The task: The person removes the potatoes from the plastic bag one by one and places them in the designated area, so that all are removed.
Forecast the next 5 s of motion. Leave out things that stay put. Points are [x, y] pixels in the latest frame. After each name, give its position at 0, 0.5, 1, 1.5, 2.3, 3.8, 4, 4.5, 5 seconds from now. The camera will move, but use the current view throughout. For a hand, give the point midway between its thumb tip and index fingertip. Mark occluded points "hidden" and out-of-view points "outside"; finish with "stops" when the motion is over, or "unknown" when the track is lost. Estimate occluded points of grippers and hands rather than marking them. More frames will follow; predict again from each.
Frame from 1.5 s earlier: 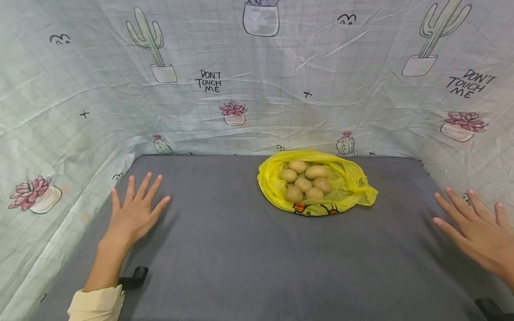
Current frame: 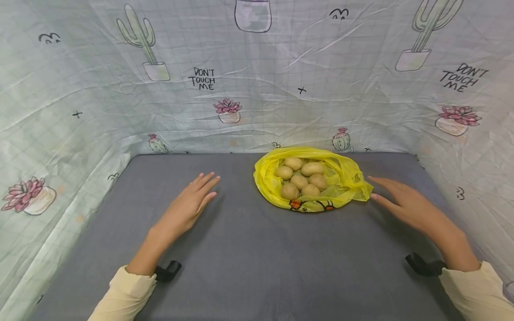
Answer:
left hand: [215, 188] [226, 187] [231, 187] [238, 185] [258, 182] [285, 176] [287, 176] [294, 183] [295, 193]
right hand: [369, 188] [353, 177] [344, 174] [353, 178] stops

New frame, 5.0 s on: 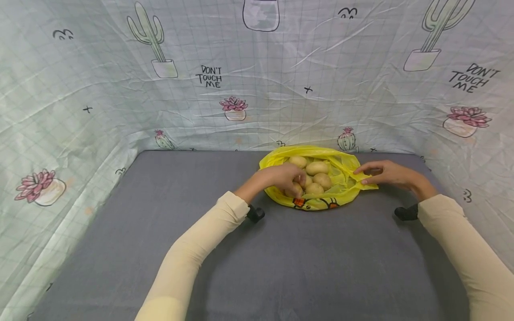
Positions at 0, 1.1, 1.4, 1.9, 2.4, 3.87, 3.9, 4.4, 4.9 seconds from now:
small yellow-brown potato: [296, 191] [296, 191] [294, 191] [284, 194] [263, 197] [234, 187] stops
left hand: [299, 192] [300, 196] [299, 196] [288, 199] [269, 201] [241, 192] stops

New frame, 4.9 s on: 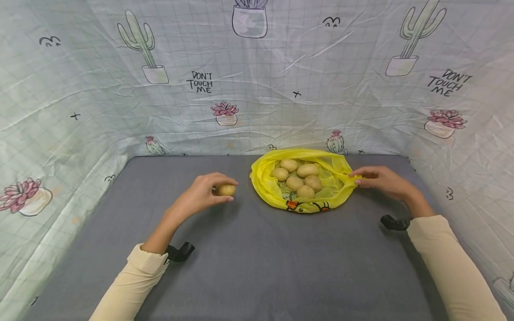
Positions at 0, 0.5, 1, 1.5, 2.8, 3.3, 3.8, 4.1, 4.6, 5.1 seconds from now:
small yellow-brown potato: [226, 190] [225, 189] [217, 187] [211, 186] [200, 184] [199, 185] [198, 183] stops
left hand: [233, 194] [232, 193] [224, 191] [218, 189] [205, 186] [206, 187] [204, 186] stops

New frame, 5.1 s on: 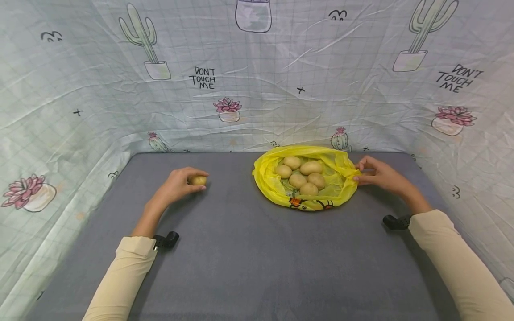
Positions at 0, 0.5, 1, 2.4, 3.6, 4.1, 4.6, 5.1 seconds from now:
small yellow-brown potato: [198, 180] [196, 178] [190, 173] [187, 170] stops
left hand: [204, 182] [202, 181] [195, 176] [193, 168] [261, 163] [280, 167] [307, 181] [319, 192]

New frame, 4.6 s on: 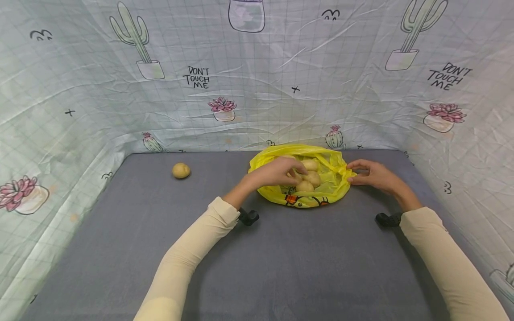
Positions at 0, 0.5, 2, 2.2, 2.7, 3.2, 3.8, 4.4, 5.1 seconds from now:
small yellow-brown potato: [304, 187] hidden [311, 182] [312, 180] [299, 185] [291, 187] [276, 193] [262, 196] [251, 194]
left hand: [303, 180] [314, 191] [314, 189] [313, 187] [303, 188] [295, 196] [280, 200] [267, 202] [256, 199]

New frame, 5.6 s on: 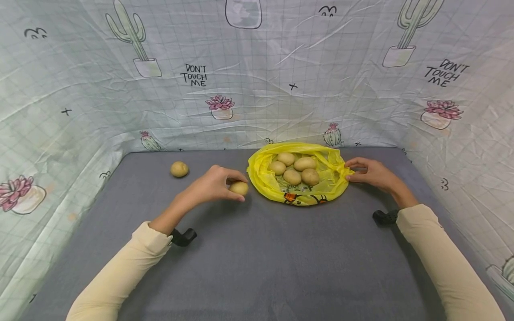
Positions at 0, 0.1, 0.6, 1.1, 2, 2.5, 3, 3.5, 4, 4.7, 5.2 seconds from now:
small yellow-brown potato: [239, 188] [236, 187] [227, 181] [221, 176] [212, 171] [207, 169] [208, 169] [206, 172] [202, 174] [201, 171] [200, 167]
left hand: [244, 193] [242, 192] [233, 185] [227, 180] [220, 175] [214, 171] [214, 172] [209, 177] [204, 179] [203, 176] [203, 171]

